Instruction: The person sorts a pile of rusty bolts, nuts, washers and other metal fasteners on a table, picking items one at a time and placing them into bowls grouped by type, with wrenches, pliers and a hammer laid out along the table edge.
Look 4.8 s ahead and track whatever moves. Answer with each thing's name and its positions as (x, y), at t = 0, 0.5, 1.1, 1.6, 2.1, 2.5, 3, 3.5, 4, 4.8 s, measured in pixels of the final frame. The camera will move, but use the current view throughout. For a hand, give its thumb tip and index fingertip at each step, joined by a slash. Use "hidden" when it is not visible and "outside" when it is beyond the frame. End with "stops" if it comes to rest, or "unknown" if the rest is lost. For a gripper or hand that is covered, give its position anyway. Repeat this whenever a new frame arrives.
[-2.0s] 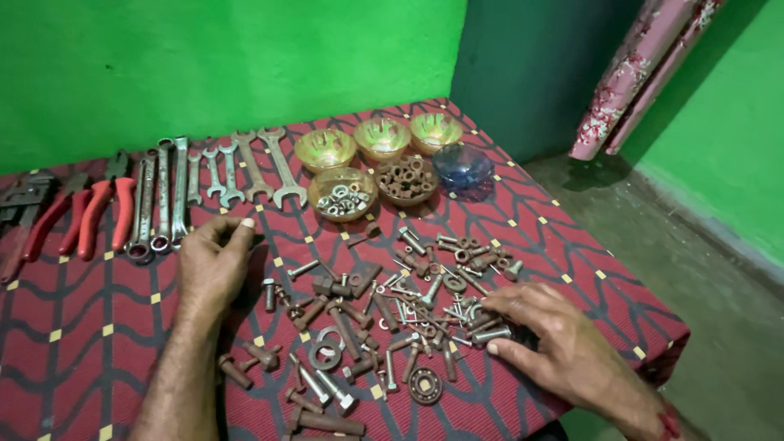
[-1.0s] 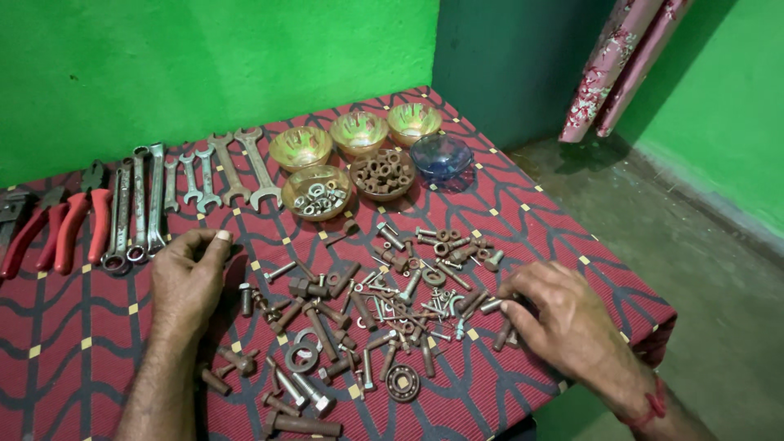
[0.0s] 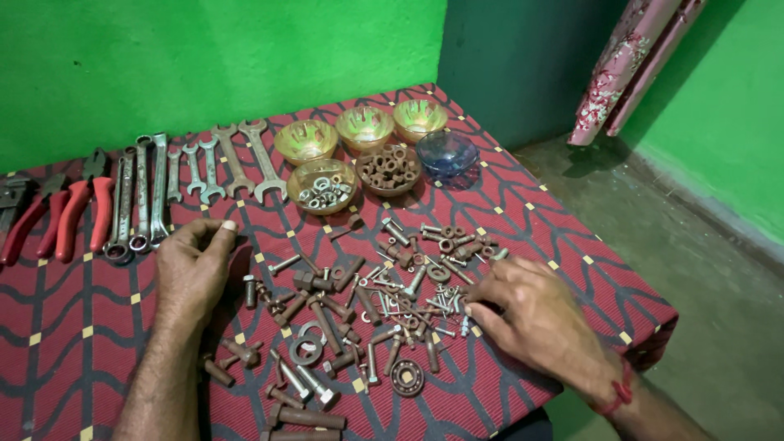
small rusty nut: hidden (466, 293) (424, 211) (386, 157) hidden hidden hidden hidden hidden hidden
small rusty nut: hidden hidden hidden hidden hidden hidden hidden (409, 321) (410, 298) (369, 167)
right hand: (471, 312)/(472, 298) (470, 303)/(474, 289) (429, 220)/(425, 202) (393, 162)/(393, 148) (402, 182)/(398, 169) (425, 309)/(421, 300) (424, 326)/(426, 312) (413, 332)/(414, 316) (414, 304)/(415, 288) (373, 170)/(364, 157)

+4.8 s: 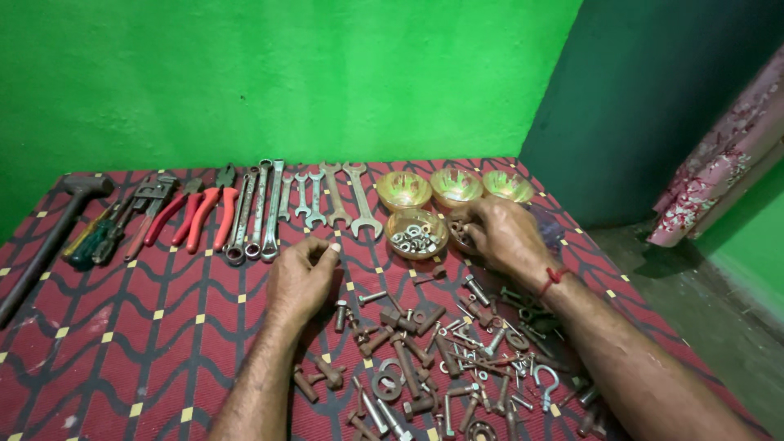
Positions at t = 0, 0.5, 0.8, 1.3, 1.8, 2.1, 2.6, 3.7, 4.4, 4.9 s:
small rusty nut: hidden hidden hidden hidden hidden (479, 362) (478, 360) (472, 274) (466, 247) (474, 237)
right hand: (468, 228)/(462, 214) (469, 232)/(460, 218) (481, 297)/(481, 289) (502, 392)/(501, 379) (496, 377)/(489, 362) (491, 376)/(482, 361) (489, 371)/(481, 357) (480, 281)/(476, 268) (473, 253)/(471, 243) (479, 241)/(480, 230)

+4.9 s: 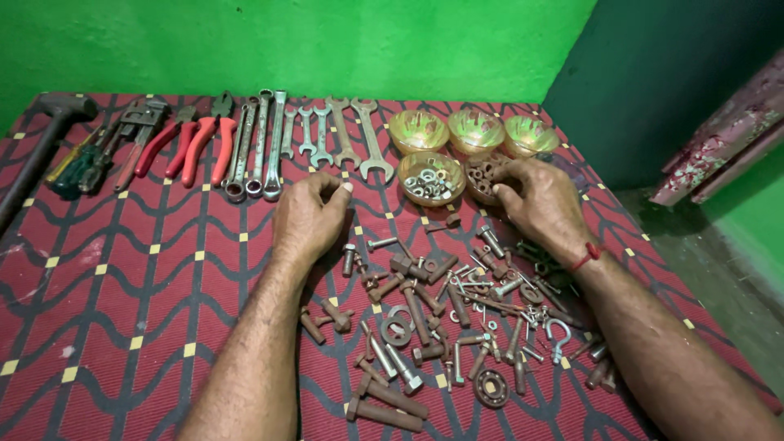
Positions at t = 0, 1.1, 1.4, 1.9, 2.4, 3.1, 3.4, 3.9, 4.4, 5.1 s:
rusty hex nut: hidden hidden hidden hidden hidden hidden hidden (606, 292) (606, 292) (589, 292)
right hand: (498, 188)/(500, 176) (638, 324)/(632, 310) (636, 328)/(630, 315) (600, 312)/(594, 302) (602, 308)/(595, 298) (604, 303)/(597, 292) (611, 296)/(604, 286) (618, 291)/(612, 271) (611, 286)/(601, 270) (593, 290)/(598, 289)

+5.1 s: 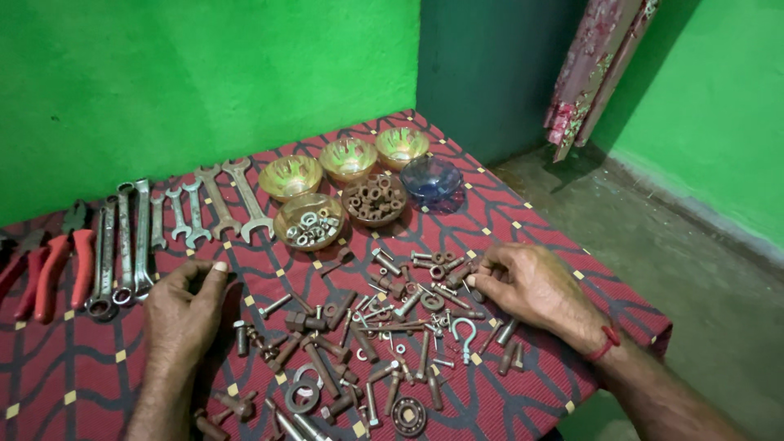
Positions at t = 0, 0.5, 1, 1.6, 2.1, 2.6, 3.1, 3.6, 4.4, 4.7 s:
rusty hex nut: (474, 283) (470, 278) (469, 273) (429, 240) (382, 202) (366, 200) hidden hidden hidden hidden
right hand: (478, 279)/(486, 274) (471, 282)/(486, 277) (474, 281)/(485, 274) (431, 245)/(439, 235) (387, 206)/(397, 197) (374, 204)/(380, 192) (480, 232)/(479, 223) (482, 263)/(476, 254) (454, 255)/(453, 248) (451, 246)/(449, 234)

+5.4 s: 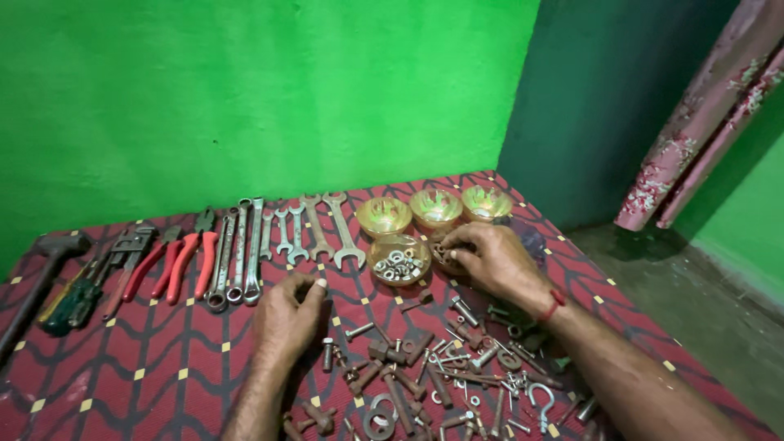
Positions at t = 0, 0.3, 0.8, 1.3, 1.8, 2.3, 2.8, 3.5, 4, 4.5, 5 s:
small metal nut: (445, 250) (426, 244) (413, 247) hidden hidden hidden hidden hidden hidden hidden hidden
small brown nut: hidden hidden hidden hidden (518, 316) (515, 300) (499, 294) (447, 245) (423, 241) (407, 248) hidden
right hand: (454, 254)/(446, 241) (433, 249)/(425, 238) (423, 250)/(415, 242) (506, 282)/(501, 273) (521, 320)/(517, 310) (520, 305)/(519, 299) (504, 299)/(501, 287) (453, 249)/(443, 236) (427, 252)/(425, 245) (421, 253)/(409, 248) (465, 217)/(466, 208)

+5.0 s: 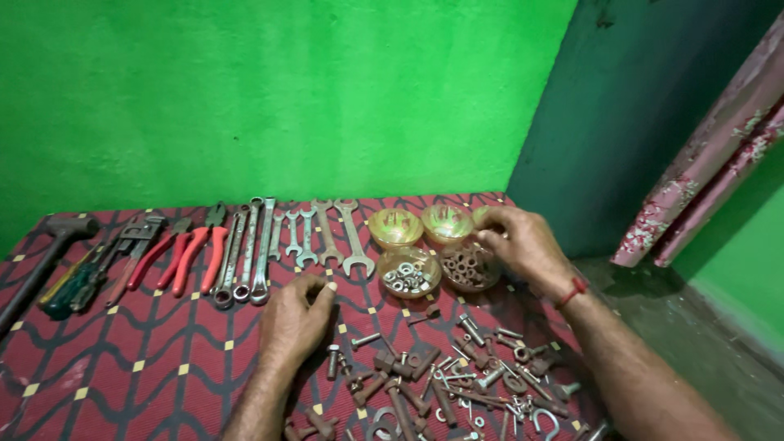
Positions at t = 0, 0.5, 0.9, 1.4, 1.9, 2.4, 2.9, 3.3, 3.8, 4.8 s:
small steel nut: hidden hidden hidden hidden hidden hidden (466, 336) (466, 335) (437, 291) hidden
right hand: (480, 234)/(481, 225) (504, 244)/(505, 234) (473, 245)/(474, 235) (507, 274)/(505, 265) (536, 312)/(534, 302) (515, 325)/(512, 316) (474, 349)/(466, 335) (474, 347)/(467, 334) (444, 294)/(442, 290) (494, 333)/(490, 318)

